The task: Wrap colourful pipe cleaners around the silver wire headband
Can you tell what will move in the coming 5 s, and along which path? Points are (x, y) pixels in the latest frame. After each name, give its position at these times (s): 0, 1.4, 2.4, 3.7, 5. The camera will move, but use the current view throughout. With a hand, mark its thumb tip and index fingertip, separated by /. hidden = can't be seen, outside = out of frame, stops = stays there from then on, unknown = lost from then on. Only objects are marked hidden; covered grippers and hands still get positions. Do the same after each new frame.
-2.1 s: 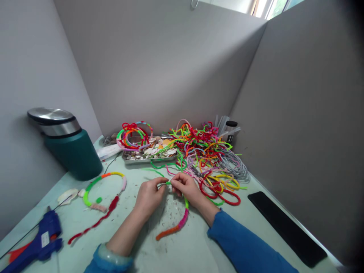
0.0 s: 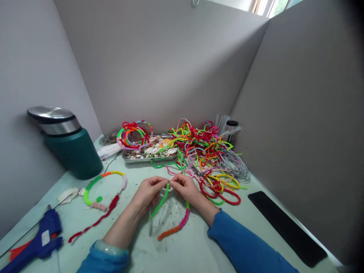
green pipe cleaner: (165, 196) (165, 183) (163, 174) (168, 197) (166, 180)
left hand: (169, 180)/(169, 184) (164, 176)/(163, 187) (168, 179)/(167, 184) (171, 182)/(168, 183) (165, 176)/(163, 182)

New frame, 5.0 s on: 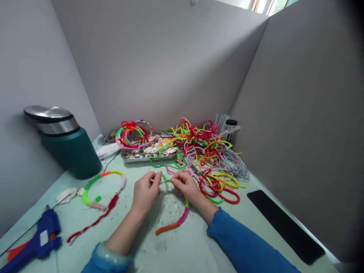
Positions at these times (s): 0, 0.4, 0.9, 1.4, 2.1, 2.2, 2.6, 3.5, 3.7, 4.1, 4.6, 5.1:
green pipe cleaner: (166, 179) (165, 181) (166, 177) (164, 178) (167, 174) (166, 174) (162, 176) (163, 187) (164, 194) (167, 181) stops
left hand: (164, 175)/(163, 182) (167, 176)/(167, 188) (170, 181)/(168, 185) (170, 182)/(165, 188) (171, 183)/(169, 181) (171, 183)/(169, 180) (170, 182)/(166, 182) (168, 180)/(165, 182) (170, 182)/(166, 182) (169, 182)/(167, 178) (165, 176)/(163, 180) (166, 176)/(168, 186)

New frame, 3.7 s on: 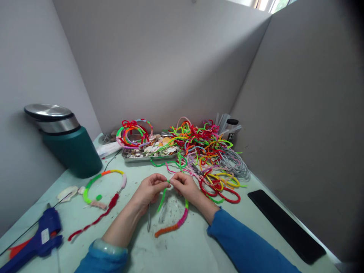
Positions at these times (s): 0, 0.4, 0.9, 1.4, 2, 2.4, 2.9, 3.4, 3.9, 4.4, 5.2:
partly wrapped silver wire headband: (187, 203) (187, 203) (187, 202) (187, 202) (186, 202) (186, 202) (187, 203) (187, 203) (186, 202) (186, 211) (180, 199)
green pipe cleaner: (164, 193) (167, 180) (167, 180) (165, 180) (162, 175) (163, 177) (163, 179) (164, 187) (166, 188) (166, 189) (173, 183)
left hand: (170, 182)/(166, 181) (170, 181)/(167, 177) (166, 176)/(164, 179) (166, 176)/(169, 186) (166, 176)/(167, 183) (168, 178)/(166, 183) (163, 175)/(163, 179) (166, 179)/(167, 180) (168, 179)/(166, 185) (169, 178)/(168, 187) (175, 182)/(174, 183)
right hand: (171, 180)/(173, 185) (172, 179)/(173, 184) (172, 179)/(174, 183) (172, 179)/(174, 184) (172, 179)/(174, 184) (171, 179)/(174, 184) (171, 180)/(173, 185) (171, 179)/(173, 184) (172, 177)/(173, 182) (171, 185)/(166, 182) (172, 178)/(172, 179)

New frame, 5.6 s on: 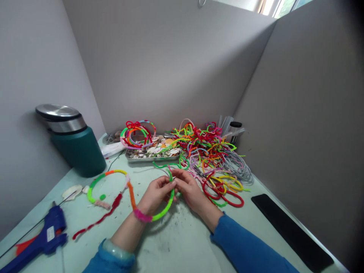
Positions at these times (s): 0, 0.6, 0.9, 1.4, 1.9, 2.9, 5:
partly wrapped silver wire headband: (165, 211) (161, 206) (158, 203) (157, 203) (163, 214) (157, 210) (164, 228)
green pipe cleaner: (171, 178) (181, 179) (178, 178) (178, 179) (176, 181) (162, 174) (184, 191)
left hand: (177, 182)/(174, 185) (175, 182)/(174, 185) (174, 181)/(173, 187) (173, 180)/(172, 184) (172, 183)/(176, 183) (168, 177)/(170, 181) (187, 191)/(183, 189)
right hand: (176, 179)/(174, 173) (176, 181)/(173, 179) (177, 179)/(174, 178) (176, 180)/(175, 180) (176, 183)/(173, 181) (175, 190)/(166, 179) unknown

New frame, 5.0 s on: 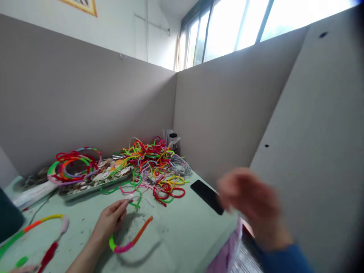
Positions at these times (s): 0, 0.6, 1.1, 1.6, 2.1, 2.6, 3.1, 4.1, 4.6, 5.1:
partly wrapped silver wire headband: (112, 243) (107, 234) (111, 229) (119, 233) (104, 236) (102, 246) (106, 242) (106, 237) (105, 239) (103, 237)
green pipe cleaner: (130, 202) (124, 202) (121, 197) (126, 196) (114, 195) (130, 200) (128, 204) (123, 202) (124, 203) (121, 205)
left hand: (131, 201)/(131, 202) (120, 195)/(121, 204) (119, 197)/(122, 200) (125, 199)/(129, 196) (118, 196)/(121, 202) (130, 204)/(130, 213) (126, 199)/(130, 211) (124, 200)/(126, 199) stops

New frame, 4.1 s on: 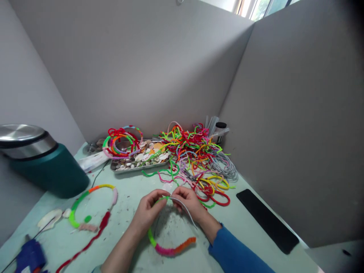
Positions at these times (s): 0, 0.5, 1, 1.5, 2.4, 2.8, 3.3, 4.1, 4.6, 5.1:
partly wrapped silver wire headband: (151, 235) (149, 235) (147, 232) (148, 233) (149, 242) (149, 243) (150, 241) (148, 240) stops
left hand: (168, 198)/(169, 196) (167, 195)/(167, 196) (165, 195)/(166, 193) (163, 193)/(165, 200) (168, 201)/(167, 208) (169, 204)/(171, 207) (169, 201)/(171, 202) (165, 198)/(167, 202) (167, 200)/(169, 205) (167, 201)/(169, 205)
right hand: (172, 195)/(173, 199) (174, 191)/(170, 199) (170, 198)/(167, 193) (171, 206)/(161, 202) (172, 199)/(172, 197) (173, 195)/(173, 196) (173, 196)/(174, 200) (172, 202)/(167, 197) (168, 209)/(167, 202) (171, 200)/(170, 203)

